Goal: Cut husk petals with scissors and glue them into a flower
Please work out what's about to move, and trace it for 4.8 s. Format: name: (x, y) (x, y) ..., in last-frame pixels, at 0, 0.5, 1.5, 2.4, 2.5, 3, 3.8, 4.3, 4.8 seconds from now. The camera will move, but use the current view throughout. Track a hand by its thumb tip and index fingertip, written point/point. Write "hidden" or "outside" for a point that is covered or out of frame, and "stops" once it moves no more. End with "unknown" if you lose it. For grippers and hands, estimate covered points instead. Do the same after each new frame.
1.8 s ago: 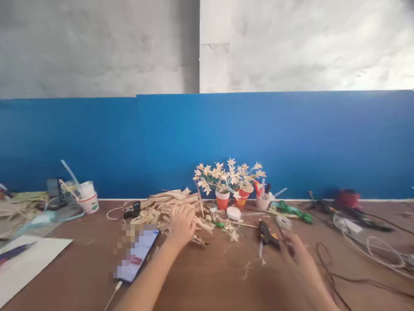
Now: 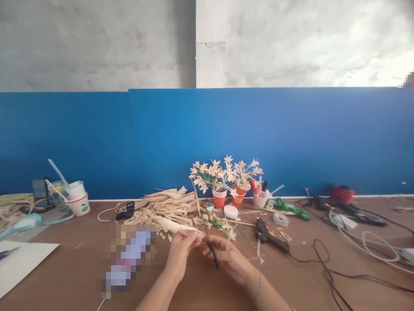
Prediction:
black-handled scissors: (212, 248) (208, 258) (209, 257) (209, 259) (209, 259) (209, 261) (211, 258) (211, 261) (213, 265)
left hand: (199, 231)/(196, 230) (193, 226)/(193, 235) (187, 222)/(192, 239) (188, 223)/(191, 242) (188, 223)/(191, 242) (189, 223)/(191, 242) (192, 228)/(190, 235) (187, 224)/(185, 229) (191, 226)/(188, 232)
right hand: (209, 255)/(204, 241) (201, 266)/(204, 261) (199, 262)/(204, 261) (201, 269)/(204, 267) (201, 270)/(204, 268) (200, 272)/(205, 270) (203, 270)/(207, 268) (204, 272)/(208, 269) (203, 275)/(207, 271)

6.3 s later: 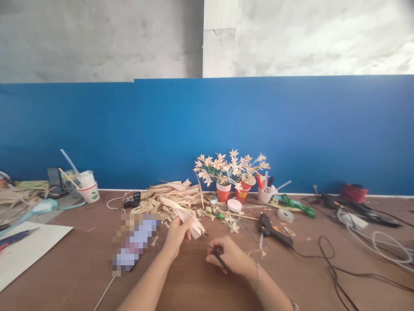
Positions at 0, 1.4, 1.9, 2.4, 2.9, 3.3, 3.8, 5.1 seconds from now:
left hand: (194, 217)/(192, 223) (194, 217)/(194, 224) (193, 216)/(193, 223) (192, 215)/(188, 226) (192, 215)/(191, 219) (194, 218)/(194, 220) (195, 219)/(195, 220) (200, 224)/(201, 223)
right hand: (205, 260)/(210, 259) (203, 253)/(209, 253) (205, 255)/(210, 255) (208, 272)/(210, 275) (216, 258)/(216, 258) (217, 259)/(216, 260) stops

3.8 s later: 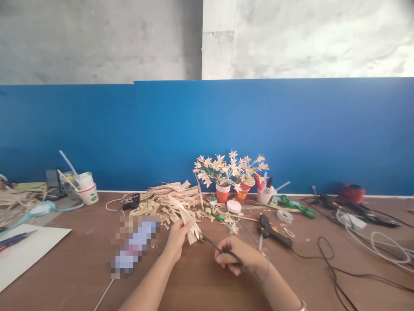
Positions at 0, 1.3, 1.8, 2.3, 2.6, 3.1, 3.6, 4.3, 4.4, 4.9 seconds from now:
left hand: (195, 221)/(194, 222) (200, 225)/(200, 225) (200, 225)/(200, 225) (198, 221)/(198, 222) (209, 231)/(207, 233) (197, 221)/(196, 224) (195, 217)/(195, 223) (194, 217)/(195, 227) stops
right hand: (217, 261)/(218, 263) (217, 263)/(217, 265) (216, 264)/(217, 265) (206, 246)/(214, 242) (206, 236)/(215, 236) (206, 241)/(213, 241) (203, 256)/(209, 255) stops

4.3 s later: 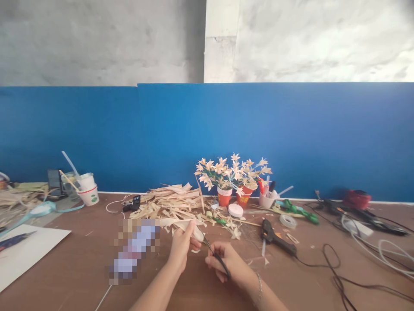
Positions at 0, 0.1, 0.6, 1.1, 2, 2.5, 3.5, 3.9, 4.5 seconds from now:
black-handled scissors: (213, 253) (213, 254) (214, 255) (215, 257) (217, 262) (217, 260) (217, 262) (217, 261) (217, 258)
left hand: (196, 220)/(196, 231) (195, 220)/(196, 231) (196, 219)/(195, 232) (197, 221)/(196, 234) (200, 228)/(198, 238) (195, 221)/(193, 234) (196, 221)/(193, 233) (195, 220)/(193, 233) (193, 218)/(195, 231)
right hand: (204, 261)/(211, 260) (204, 261)/(210, 260) (205, 263)/(210, 262) (206, 268)/(212, 266) (213, 275)/(216, 274) (213, 274)/(216, 274) (214, 275)/(215, 275) (214, 275)/(216, 277) (209, 269)/(213, 268)

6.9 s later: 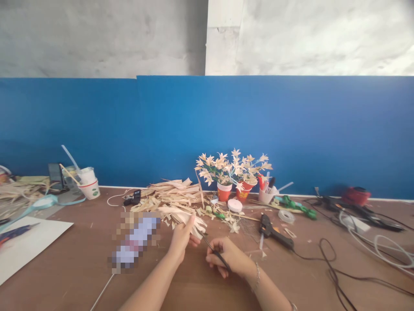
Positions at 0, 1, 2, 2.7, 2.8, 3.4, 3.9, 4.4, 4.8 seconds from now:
pale dried corn husk piece: (184, 218) (179, 213) (183, 215) (183, 215) (183, 215) (184, 213) (188, 213) (191, 214) (194, 214)
left hand: (195, 215)/(196, 228) (190, 214)/(191, 221) (196, 217)/(196, 224) (194, 216)/(195, 223) (194, 216)/(195, 224) (196, 216)/(197, 225) (199, 218)/(198, 227) (200, 221)/(199, 229) (200, 224)/(198, 230)
right hand: (206, 260)/(209, 259) (209, 257)/(212, 257) (205, 255)/(208, 255) (204, 255)/(207, 255) (205, 256)/(208, 255) (208, 257)/(210, 257) (211, 261)/(213, 261) (213, 263)/(215, 264) (214, 263)/(215, 262)

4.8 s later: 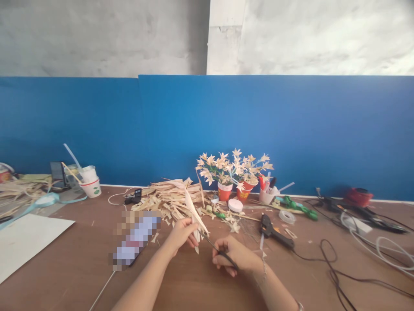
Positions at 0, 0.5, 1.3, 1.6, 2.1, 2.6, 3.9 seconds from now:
pale dried corn husk piece: (194, 213) (191, 211) (191, 210) (190, 209) (189, 212) (189, 212) (186, 218)
right hand: (214, 262)/(215, 261) (213, 263)/(215, 261) (212, 263)/(212, 262) (212, 262)/(213, 261) (211, 259)/(213, 258) (211, 258)/(212, 257) (208, 254)/(210, 254)

